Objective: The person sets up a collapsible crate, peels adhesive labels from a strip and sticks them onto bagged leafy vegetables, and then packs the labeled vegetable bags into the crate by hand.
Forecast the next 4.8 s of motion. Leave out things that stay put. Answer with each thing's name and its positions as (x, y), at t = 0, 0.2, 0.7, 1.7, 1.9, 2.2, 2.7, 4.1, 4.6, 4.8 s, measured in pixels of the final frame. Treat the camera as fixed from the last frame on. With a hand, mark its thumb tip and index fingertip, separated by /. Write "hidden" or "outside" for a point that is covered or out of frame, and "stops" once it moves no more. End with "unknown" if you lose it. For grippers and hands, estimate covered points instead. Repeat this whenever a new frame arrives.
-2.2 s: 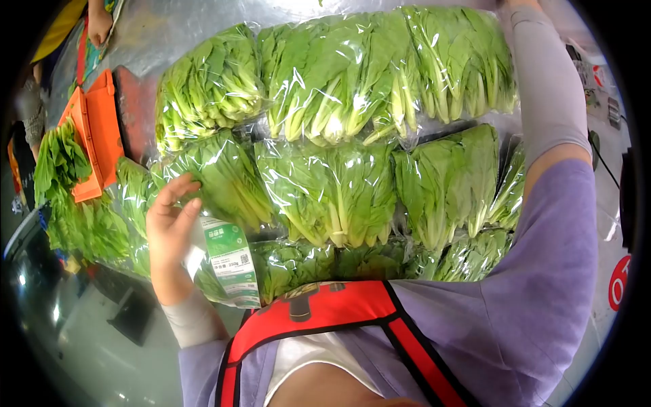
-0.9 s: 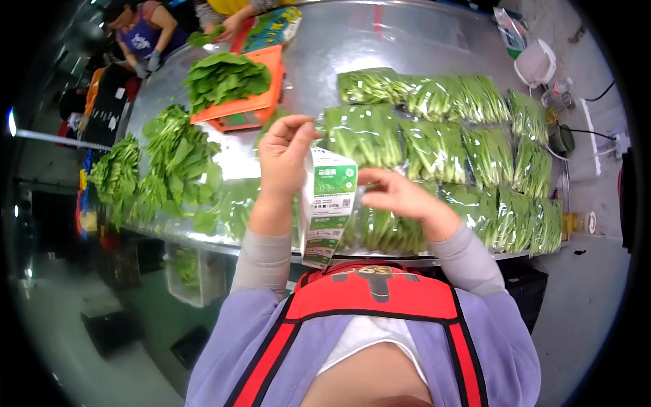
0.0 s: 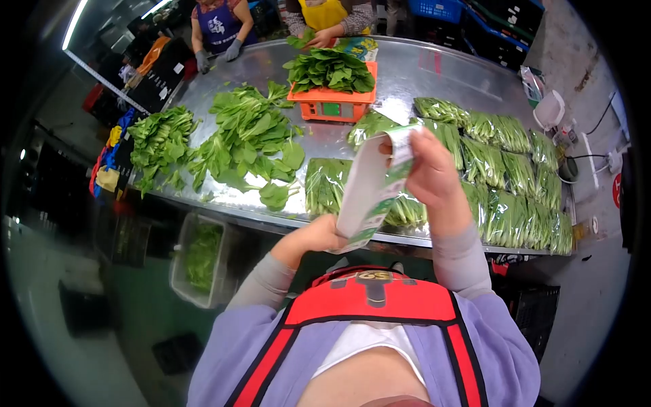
strip of green and white labels on backing paper: (378, 183) (364, 220) (276, 166) (352, 237) (347, 252) (317, 256) (313, 248) (324, 209) (357, 240) (371, 246)
left hand: (346, 243)/(351, 234) (271, 203)/(272, 193) (286, 233)/(294, 233) (346, 236)/(355, 235) (344, 254)/(350, 251) (312, 252)/(315, 241) (315, 240)/(323, 242) (314, 212)/(317, 200) (347, 235)/(358, 231) (360, 241)/(368, 237)
right hand: (418, 133)/(400, 130) (433, 235)/(413, 228) (326, 190)/(303, 201) (358, 241)/(357, 229) (356, 251)/(355, 247) (395, 206)/(390, 208) (328, 247)/(330, 235) (330, 219)/(340, 194) (362, 244)/(363, 229) (377, 246)/(379, 241)

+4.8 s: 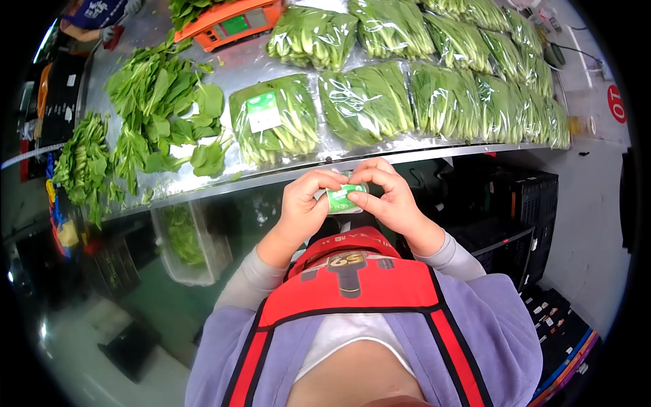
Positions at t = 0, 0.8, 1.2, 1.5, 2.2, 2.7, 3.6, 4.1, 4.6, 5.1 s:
strip of green and white labels on backing paper: (346, 198) (375, 166) (375, 147) (383, 152) (375, 146) (412, 162) (441, 171) (442, 128) (400, 127) (343, 125)
green and white adhesive label: hidden (381, 175) (380, 148) (399, 144) (375, 97) stops
green and white adhesive label: hidden hidden hidden hidden hidden (417, 163) (454, 95) stops
green and white adhesive label: hidden hidden hidden hidden hidden hidden hidden (444, 143) (407, 129) (348, 39)
left hand: (328, 194)/(337, 189) (372, 167)/(373, 159) (371, 144)/(377, 136) (376, 158)/(374, 151) (350, 131)/(348, 117) (408, 160)/(412, 152) (431, 170)/(434, 162) (430, 105)/(436, 92) (405, 121)/(396, 113) (327, 124)/(310, 121)
right hand: (354, 197)/(354, 187) (394, 173)/(393, 160) (388, 150)/(382, 134) (422, 136)/(421, 129) (382, 157)/(372, 151) (426, 164)/(430, 150) (458, 92)/(462, 85) (448, 147)/(443, 146) (421, 122)/(422, 106) (357, 27)/(354, 21)

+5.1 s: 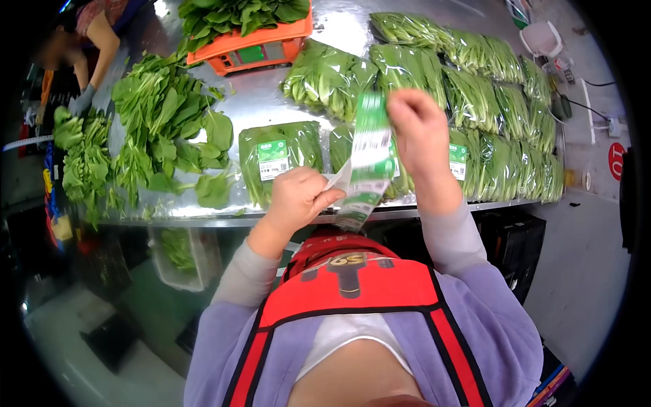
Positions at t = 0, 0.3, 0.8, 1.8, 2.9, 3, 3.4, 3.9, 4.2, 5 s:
strip of green and white labels on backing paper: (351, 198) (345, 202) (344, 167) (433, 171) (444, 167) (443, 167) (448, 161) (417, 138) (420, 142) (465, 163)
green and white adhesive label: (372, 124) (333, 77) stops
green and white adhesive label: hidden hidden (349, 178) (490, 95) (422, 68) (426, 64) (489, 78) (456, 81) (423, 64) (426, 66)
left hand: (336, 195)/(321, 191) (328, 198)/(322, 194) (317, 142)/(315, 122) (423, 162)/(424, 153) (434, 157)/(436, 151) (433, 158)/(436, 152) (431, 146)/(440, 130) (400, 113)/(410, 89) (404, 115)/(413, 92) (469, 141)/(477, 121)
right hand: (382, 109)/(380, 100) (339, 68)/(345, 60) (351, 179)/(344, 173) (494, 93)/(492, 83) (428, 62)/(424, 58) (435, 58)/(430, 54) (495, 74)/(492, 70) (461, 74)/(457, 69) (425, 62)/(428, 54) (465, 164)/(458, 162)

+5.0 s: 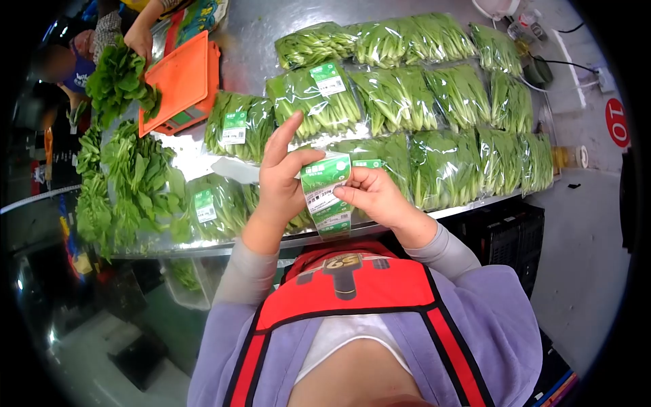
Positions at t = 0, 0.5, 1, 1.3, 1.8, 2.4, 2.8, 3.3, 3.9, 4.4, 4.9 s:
strip of green and white labels on backing paper: (327, 193) (357, 200) (394, 186) (394, 197) (389, 157) (431, 195) (444, 223) (439, 222) (421, 226) (436, 187) (429, 208)
green and white adhesive label: (327, 181) (351, 195) (388, 184) (458, 109) (397, 91) stops
green and white adhesive label: hidden hidden hidden hidden hidden (429, 199) (439, 229) (435, 225) (461, 185) (453, 162) (453, 162)
left hand: (326, 169)/(320, 146) (358, 182)/(356, 172) (386, 181)/(381, 171) (384, 184)/(385, 177) (376, 145)/(374, 140) (427, 187)/(438, 182) (442, 213)/(449, 208) (437, 218)/(433, 211) (421, 226)/(417, 218) (427, 183)/(426, 177) (426, 189)/(440, 187)
right hand: (337, 192)/(331, 189) (380, 179)/(381, 162) (424, 185)/(424, 174) (476, 93)/(475, 83) (416, 101)/(416, 91) (441, 193)/(444, 182) (456, 225)/(460, 208) (458, 233)/(462, 229) (477, 177)/(476, 170) (452, 206)/(448, 191) (443, 204)/(452, 187)

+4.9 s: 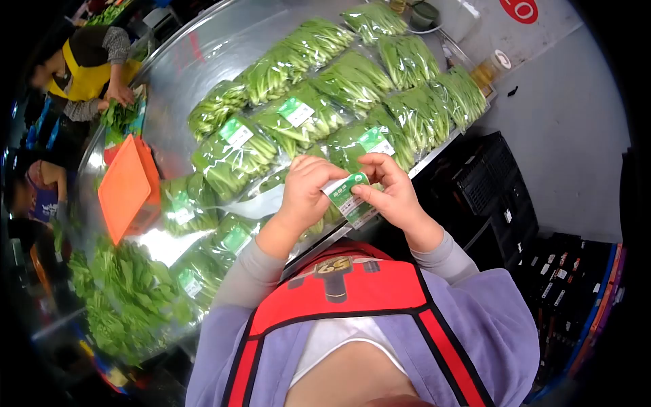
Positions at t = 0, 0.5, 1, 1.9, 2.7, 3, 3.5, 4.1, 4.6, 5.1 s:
strip of green and white labels on backing paper: (346, 196) (298, 215) (356, 179) (346, 140) (408, 147) (416, 173) (407, 147) (415, 141) (419, 141) (423, 140)
green and white adhesive label: (348, 193) (295, 212) (456, 97) (351, 77) stops
green and white adhesive label: hidden hidden hidden (355, 162) (403, 156) (479, 120) (424, 109) stops
left hand: (335, 182)/(343, 175) (303, 200)/(299, 190) (323, 169)/(325, 161) (322, 121)/(323, 111) (394, 144)/(397, 137) (401, 162)/(400, 155) (397, 143)/(399, 137) (404, 126)/(413, 119) (416, 132)/(418, 121) (418, 136)/(420, 127)
right hand: (357, 186)/(359, 167) (305, 199)/(304, 186) (457, 78)/(453, 70) (355, 152)/(345, 145) (429, 138)/(430, 133) (489, 108)/(488, 97) (432, 110)/(434, 95) (414, 135)/(413, 132) (425, 137)/(421, 129) (429, 133)/(429, 127)

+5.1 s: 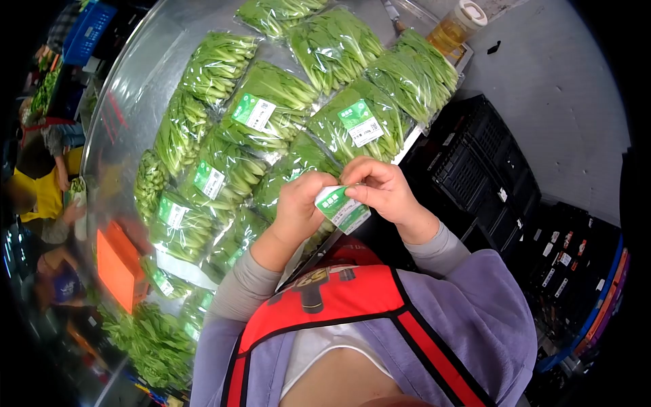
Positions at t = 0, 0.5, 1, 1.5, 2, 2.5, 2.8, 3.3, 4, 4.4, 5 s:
strip of green and white labels on backing paper: (341, 208) (343, 206) (338, 198) (311, 210) (297, 211) (294, 201) (294, 189) (296, 190) (306, 192) (304, 195) (222, 216)
green and white adhesive label: (339, 206) (458, 85) (416, 66) stops
green and white adhesive label: hidden hidden hidden (287, 224) (261, 226) (249, 197) (241, 179) (239, 176) (393, 60) (329, 40) (261, 73)
left hand: (338, 196)/(335, 187) (324, 199)/(326, 192) (319, 195)/(319, 186) (291, 186)/(297, 167) (286, 194)/(285, 188) (289, 186)/(276, 182) (281, 173)/(274, 165) (282, 176)/(279, 170) (281, 180)/(276, 175) (282, 188)/(278, 181) (181, 219)/(164, 206)
right hand: (350, 195)/(348, 186) (470, 76)/(467, 65) (419, 59)/(422, 44) (304, 193)/(304, 186) (298, 198)/(293, 184) (302, 195)/(303, 185) (295, 177)/(292, 164) (293, 181)/(287, 164) (408, 50)/(410, 34) (338, 38)/(333, 26) (225, 219)/(220, 213)

